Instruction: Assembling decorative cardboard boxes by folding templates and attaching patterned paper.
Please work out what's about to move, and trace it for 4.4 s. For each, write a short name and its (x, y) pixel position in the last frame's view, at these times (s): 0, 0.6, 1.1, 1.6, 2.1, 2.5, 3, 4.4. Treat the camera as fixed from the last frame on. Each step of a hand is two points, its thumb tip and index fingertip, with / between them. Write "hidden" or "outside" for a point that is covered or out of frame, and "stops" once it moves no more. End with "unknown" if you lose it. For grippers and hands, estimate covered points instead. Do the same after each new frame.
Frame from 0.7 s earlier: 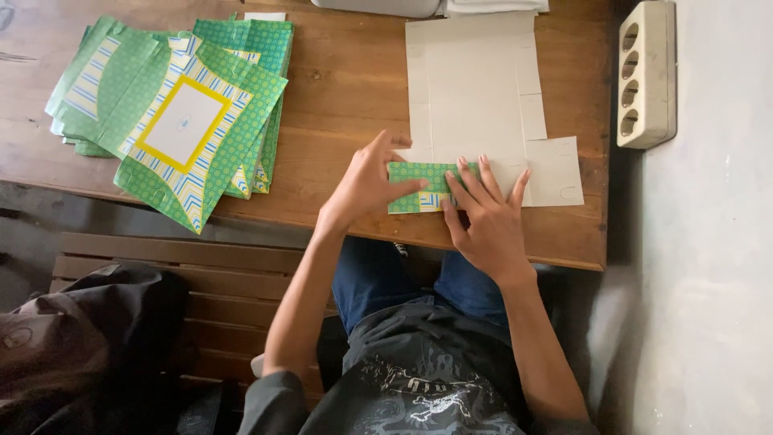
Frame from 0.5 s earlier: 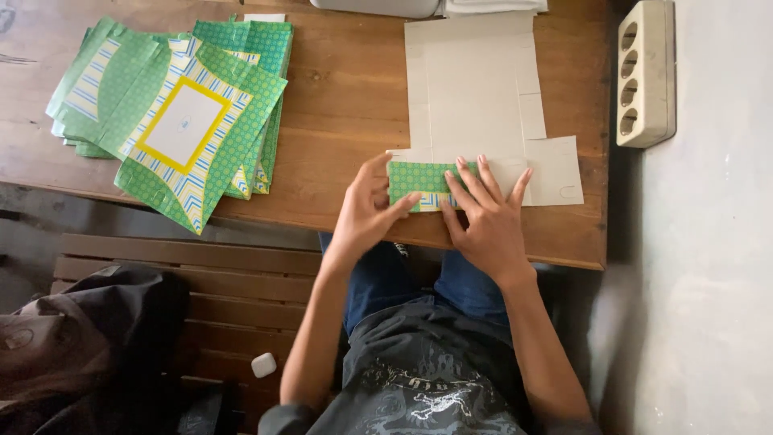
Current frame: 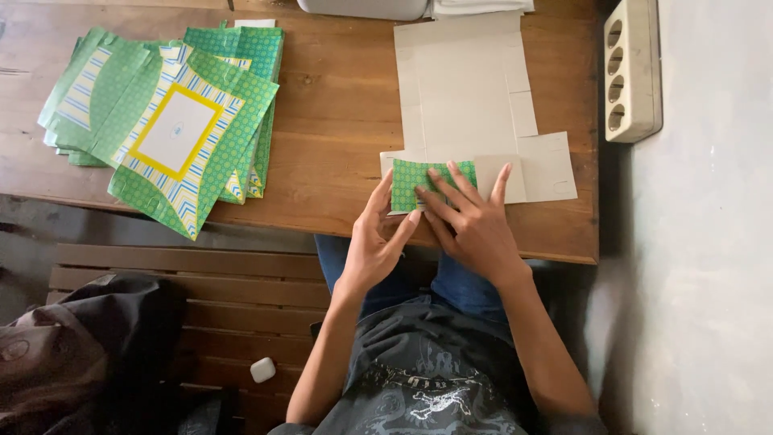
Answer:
cardboard box template with grey inside and green patterned outside: (469, 121) (474, 121) (481, 122) (489, 123) stops
left hand: (415, 217)/(390, 171) (429, 217)/(406, 171) (432, 219)/(409, 172) (435, 211)/(415, 164) (486, 222)/(460, 163) (498, 216)/(474, 166) (473, 218)/(469, 176) (453, 210)/(457, 179)
right hand: (426, 211)/(416, 191) (429, 215)/(423, 195) (430, 215)/(424, 194) (435, 208)/(444, 189) (471, 208)/(481, 156) (511, 198)/(509, 160) (479, 194)/(477, 164) (464, 197)/(458, 170)

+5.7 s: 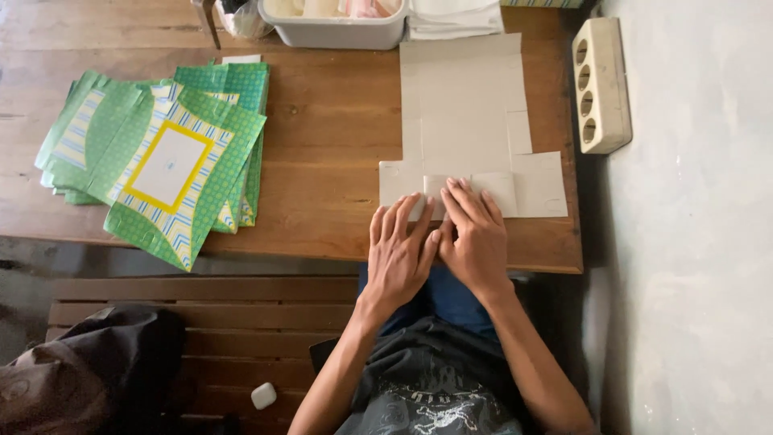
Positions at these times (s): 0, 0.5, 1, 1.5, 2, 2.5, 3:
cardboard box template with grey inside and green patterned outside: (466, 137) (469, 135) (465, 137) (458, 149) (461, 167) (469, 171) (479, 194)
left hand: (439, 233)/(434, 204) (447, 206)/(434, 177) (438, 218)/(422, 187) (414, 236)/(420, 224) (420, 253)/(423, 253) (424, 263)/(443, 255) (454, 298)/(474, 288)
right hand: (448, 216)/(441, 189) (446, 215)/(442, 187) (484, 207)/(490, 174) (546, 212)/(566, 176) (547, 209)/(529, 194) (589, 219)/(593, 175) (548, 265)/(533, 276)

